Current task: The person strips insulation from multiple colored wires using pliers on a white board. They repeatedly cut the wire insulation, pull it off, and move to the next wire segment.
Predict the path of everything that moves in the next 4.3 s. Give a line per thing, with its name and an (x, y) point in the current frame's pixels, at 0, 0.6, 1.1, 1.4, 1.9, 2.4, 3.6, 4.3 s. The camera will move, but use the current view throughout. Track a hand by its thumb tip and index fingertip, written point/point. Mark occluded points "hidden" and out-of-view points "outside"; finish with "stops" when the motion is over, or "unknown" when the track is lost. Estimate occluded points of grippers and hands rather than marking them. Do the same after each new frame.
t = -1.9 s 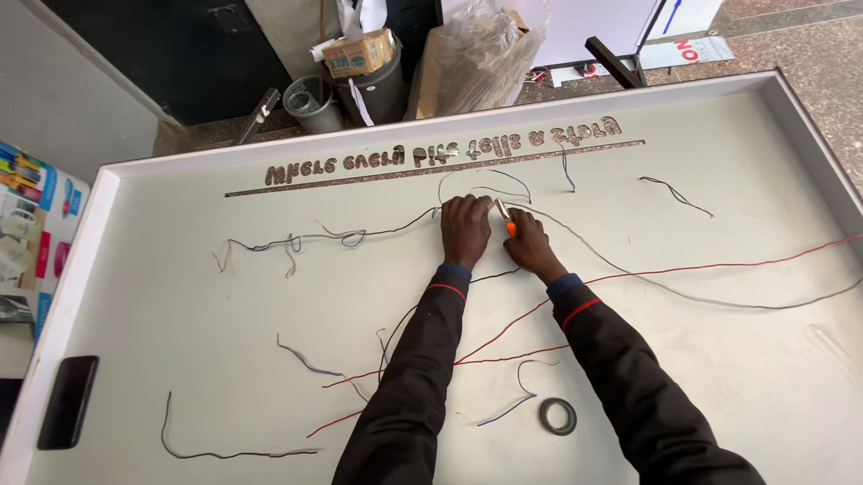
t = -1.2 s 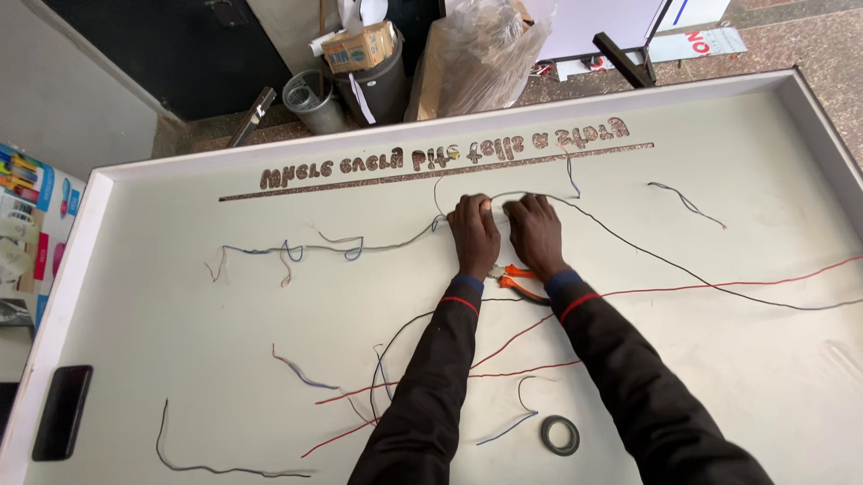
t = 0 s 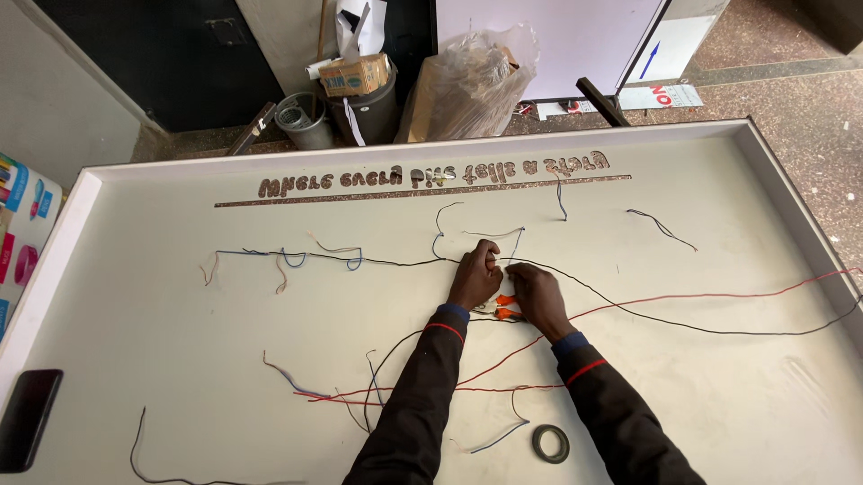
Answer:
right hand: (515, 275)/(507, 272) (507, 255)/(504, 255) (501, 253)/(499, 252) (499, 254)/(499, 250) (499, 252)/(503, 253) (504, 252)/(504, 256) (506, 254)/(507, 258) (505, 280)/(499, 264)

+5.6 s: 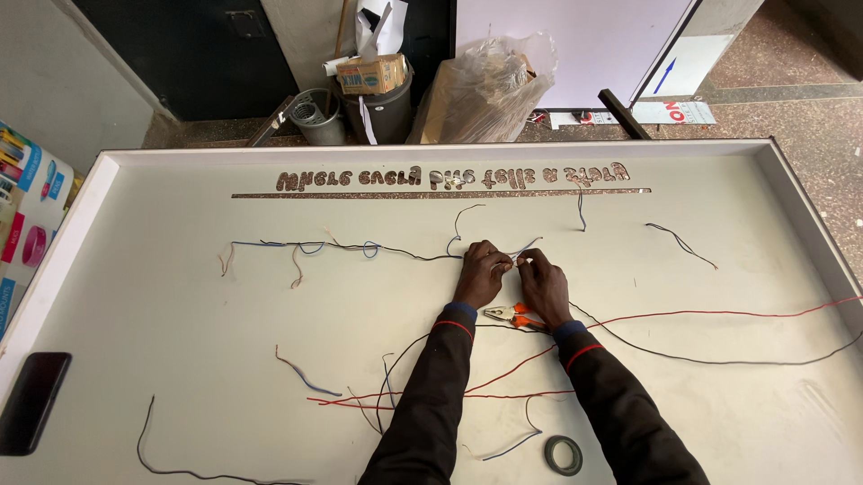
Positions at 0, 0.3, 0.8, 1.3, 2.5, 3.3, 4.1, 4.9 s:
right hand: (521, 262)/(520, 259) (520, 276)/(519, 258) (520, 260)/(518, 262) (517, 268)/(514, 261) (517, 263)/(515, 259) (515, 263)/(515, 260) (515, 263)/(513, 261) (513, 265)/(510, 273)

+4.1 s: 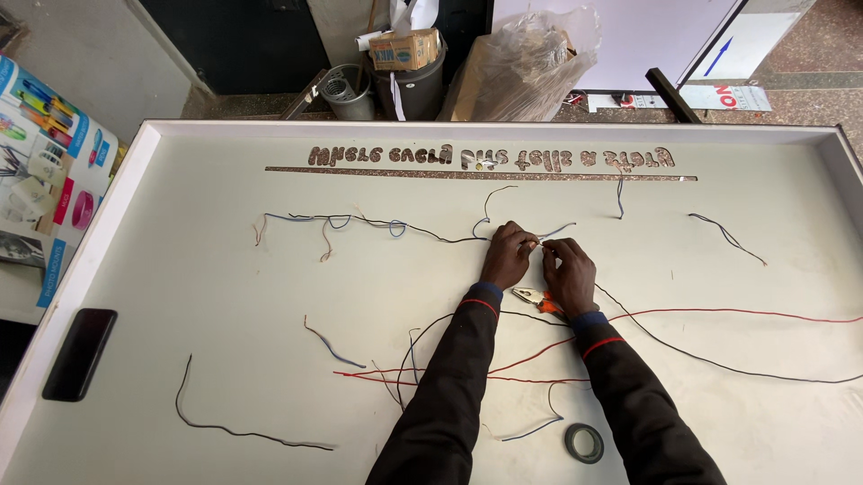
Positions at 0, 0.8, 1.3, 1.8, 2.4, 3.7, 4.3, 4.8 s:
right hand: (546, 248)/(543, 246) (543, 250)/(539, 258) (545, 252)/(551, 252) (545, 248)/(551, 245) (542, 244)/(541, 255) (550, 238)/(543, 247) (543, 251)/(542, 261) (576, 269)/(571, 274)

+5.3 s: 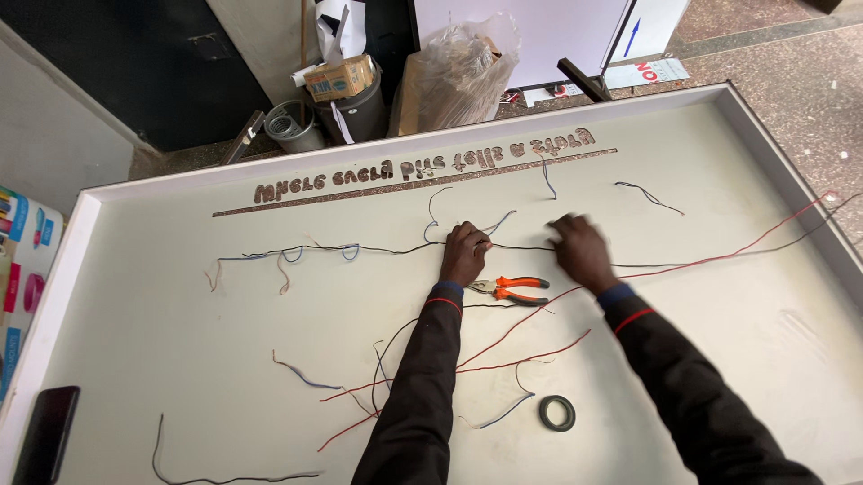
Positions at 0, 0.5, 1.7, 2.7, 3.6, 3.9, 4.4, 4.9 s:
orange-handled pliers: (508, 288) (521, 282) (555, 237) (550, 234) stops
long black wire: (496, 245) (501, 246) (529, 204) (526, 211) stops
short blue and brown wire: (511, 213) (533, 217) (540, 184) (535, 192) (521, 208) stops
short blue and brown wire: (546, 175) (546, 175) (546, 175) (546, 175) (551, 191) (535, 195) (535, 193) (531, 203)
left hand: (490, 242)/(488, 244) (496, 248)/(491, 243) (543, 204)/(543, 206) (544, 213)/(546, 212) (550, 180)/(554, 183) (525, 190)/(528, 193) (525, 191)/(528, 192) (522, 206)/(526, 205)
right hand: (552, 244)/(550, 227) (511, 294)/(509, 273) (555, 245)/(549, 224) (547, 241)/(542, 224) stops

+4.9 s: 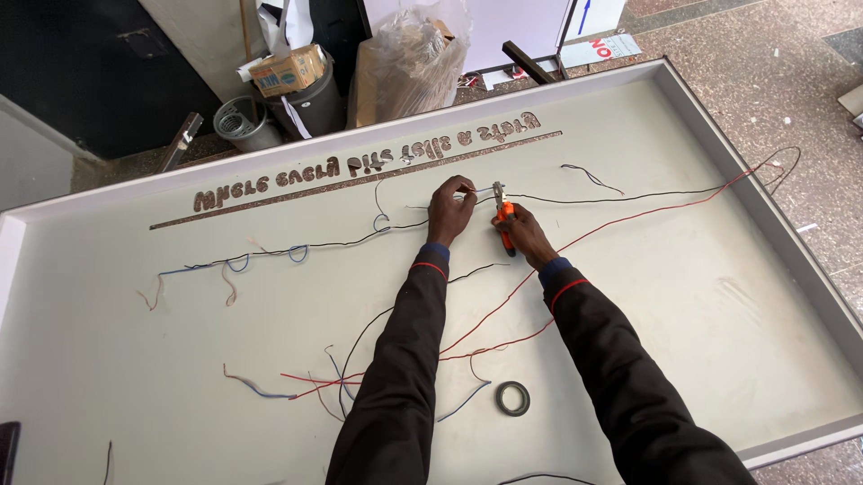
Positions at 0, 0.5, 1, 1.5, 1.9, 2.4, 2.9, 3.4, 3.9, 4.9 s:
orange-handled pliers: (504, 217) (503, 215) (503, 216) (502, 216) (505, 216) (504, 220) (502, 226) (501, 231) (506, 229) (523, 252)
long black wire: (481, 201) (481, 201) (481, 201) (481, 201) (481, 201) (483, 202) (481, 210) (485, 214) (487, 219) (495, 215)
left hand: (469, 195)/(472, 194) (467, 186)/(469, 185) (476, 188)/(474, 186) (477, 176)/(475, 194) (475, 217)/(482, 217) (476, 203)/(485, 197) (462, 213)/(468, 200) (461, 208)/(468, 204) (463, 213)/(467, 207) (497, 218)/(497, 222)
right hand: (493, 224)/(494, 210) (493, 223)/(494, 209) (493, 222)/(494, 210) (492, 223)/(493, 210) (493, 224)/(494, 211) (491, 227)/(489, 217) (489, 235)/(487, 229) (493, 237)/(490, 230) (495, 235)/(498, 224) (527, 267)/(519, 240)

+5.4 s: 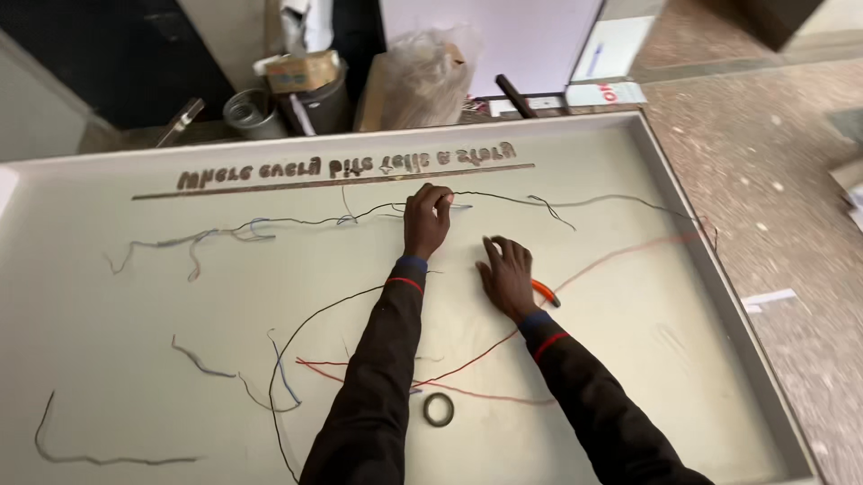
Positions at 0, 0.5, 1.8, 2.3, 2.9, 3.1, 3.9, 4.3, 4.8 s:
long black wire: (450, 193) (470, 197) (459, 225) (462, 228) (463, 230) stops
short blue and brown wire: (461, 206) (480, 203) stops
left hand: (449, 194)/(451, 197) (467, 199)/(466, 198) (461, 236)/(460, 222) (460, 232)/(461, 231) (458, 233)/(462, 235) (458, 232)/(464, 235) (459, 239)/(465, 236) stops
right hand: (479, 264)/(485, 239) (479, 228)/(479, 228) (463, 220)/(460, 220) (462, 222)/(460, 225) (465, 224)/(464, 224) (474, 220)/(474, 212) (466, 240)/(463, 242) (466, 229)/(469, 237) (469, 228)/(471, 234)

